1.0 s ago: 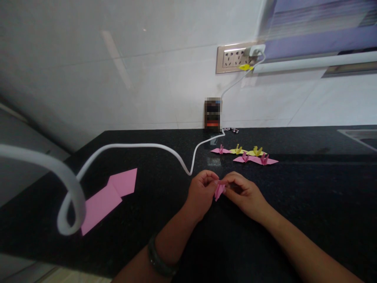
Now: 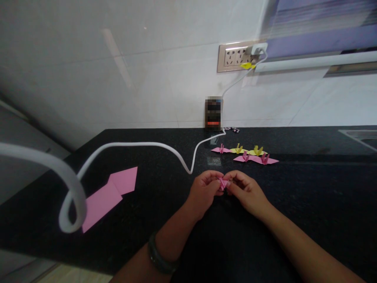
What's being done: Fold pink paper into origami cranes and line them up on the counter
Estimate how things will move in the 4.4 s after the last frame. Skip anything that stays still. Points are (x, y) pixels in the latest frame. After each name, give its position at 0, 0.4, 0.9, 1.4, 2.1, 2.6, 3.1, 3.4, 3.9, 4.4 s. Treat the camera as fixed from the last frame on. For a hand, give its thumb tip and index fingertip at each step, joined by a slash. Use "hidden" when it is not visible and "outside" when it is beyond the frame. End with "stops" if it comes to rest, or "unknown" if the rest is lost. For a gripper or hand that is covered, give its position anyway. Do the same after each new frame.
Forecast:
left hand: (222, 181)/(225, 177) (221, 182)/(224, 178) (221, 181)/(224, 178) (226, 186)/(225, 183) (228, 182)/(224, 183) (226, 185)/(225, 183) (223, 186)/(224, 186) (223, 186)/(224, 186) (226, 185)/(225, 184) (224, 183)/(221, 179)
right hand: (227, 183)/(224, 181) (225, 183)/(223, 182) (226, 183)/(222, 183) (228, 179)/(227, 187) (226, 181)/(225, 185) (227, 181)/(225, 186) (224, 183)/(223, 189) (225, 183)/(224, 189) (227, 181)/(227, 187) (225, 182)/(224, 185)

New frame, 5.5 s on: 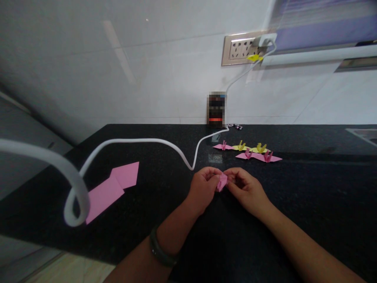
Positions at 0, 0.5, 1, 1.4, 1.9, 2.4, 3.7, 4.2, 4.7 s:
pink origami crane: (222, 182) (227, 177) (229, 178) (225, 175) (225, 173) (223, 176) (226, 184) (226, 177) (225, 175)
left hand: (222, 176)/(224, 175) (225, 173)/(227, 176) (227, 177)/(227, 176) (220, 171)/(223, 180) (229, 179)/(229, 181) (226, 179)/(227, 180) (228, 187)/(231, 191) (228, 182)/(227, 186) (228, 180)/(228, 183)
right hand: (227, 182)/(225, 175) (228, 177)/(226, 175) (228, 178)/(225, 177) (228, 179)/(225, 181) (230, 177)/(228, 182) (229, 179)/(224, 171) (229, 179)/(225, 177) stops

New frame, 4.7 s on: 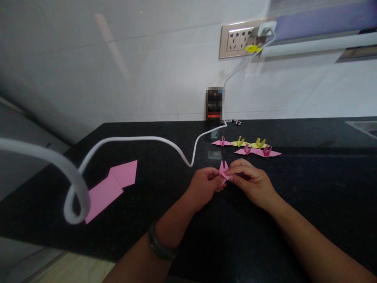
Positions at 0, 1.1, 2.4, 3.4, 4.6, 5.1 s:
pink origami crane: (224, 171) (222, 174) (222, 176) (219, 175) (221, 178) (219, 179)
left hand: (227, 176)/(226, 179) (223, 171)/(227, 176) (222, 174)/(225, 177) (219, 171)/(222, 174) (222, 171)/(224, 175) (224, 172)/(226, 175)
right hand: (230, 177)/(226, 174) (228, 177)/(225, 176) (227, 177)/(226, 180) (222, 184)/(223, 179) (227, 175)/(225, 176) (226, 176)/(224, 178)

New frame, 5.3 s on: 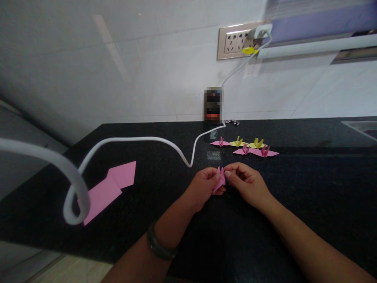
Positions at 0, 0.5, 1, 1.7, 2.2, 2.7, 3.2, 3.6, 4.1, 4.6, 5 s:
pink origami crane: (220, 179) (222, 180) (222, 182) (222, 181) (221, 183) (221, 185) (220, 184) (218, 183) (221, 176) (226, 177) (228, 176)
left hand: (224, 173)/(226, 177) (226, 173)/(227, 181) (226, 175)/(227, 181) (224, 173)/(226, 181) (225, 173)/(227, 181) (227, 175)/(228, 183) (225, 174)/(228, 180) (224, 173)/(224, 180) (220, 169)/(227, 174) (228, 177)/(221, 168) (226, 175)/(227, 186)
right hand: (227, 174)/(224, 172) (226, 175)/(221, 171) (225, 177)/(221, 175) (226, 174)/(221, 172) (226, 178)/(225, 176) (228, 180)/(227, 177) (229, 182)/(227, 181) (229, 182)/(228, 182) (230, 169)/(229, 177) (230, 170)/(230, 177) (228, 175)/(230, 182)

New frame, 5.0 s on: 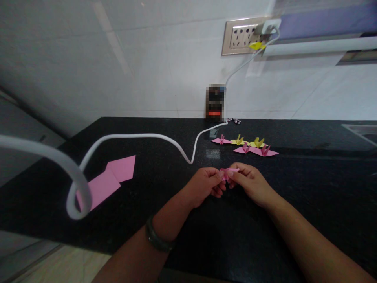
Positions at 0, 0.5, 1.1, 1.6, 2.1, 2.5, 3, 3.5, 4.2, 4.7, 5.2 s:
pink origami crane: (228, 174) (229, 172) (231, 171) (231, 172) (233, 173) (231, 171) (223, 162) (221, 149) (221, 146) stops
stack of pink paper squares: (101, 189) (101, 189) (101, 189) (101, 189) (101, 189) (101, 189) (101, 189) (101, 189) (101, 189) (103, 193) (105, 200)
left hand: (226, 172)/(226, 183) (223, 169)/(232, 179) (221, 169)/(225, 179) (222, 170)/(226, 180) (223, 171)/(231, 180) (224, 171)/(226, 180) (213, 164)/(212, 168) (214, 152)/(213, 154) (189, 145)/(187, 149) (120, 180)/(111, 165) (119, 210)/(111, 194)
right hand: (228, 172)/(229, 179) (238, 168)/(240, 178) (243, 165)/(248, 185) (241, 167)/(247, 181) (240, 169)/(251, 182) (240, 165)/(249, 178) (241, 158)/(244, 172) (211, 188)/(224, 198) (213, 188)/(223, 198) stops

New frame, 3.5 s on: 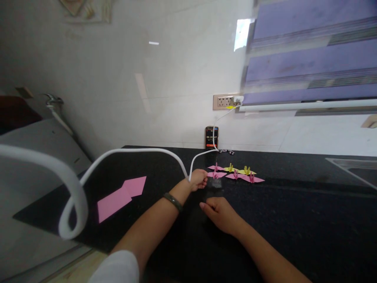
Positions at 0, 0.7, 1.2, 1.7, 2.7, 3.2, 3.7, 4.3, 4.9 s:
stack of pink paper squares: (114, 204) (114, 204) (116, 207) (116, 213) (95, 188) hidden hidden (132, 193) (131, 193)
left hand: (209, 177)/(209, 178) (190, 170)/(188, 173) (132, 196)/(126, 183) (126, 222)/(122, 208) (90, 189)/(94, 184) unknown

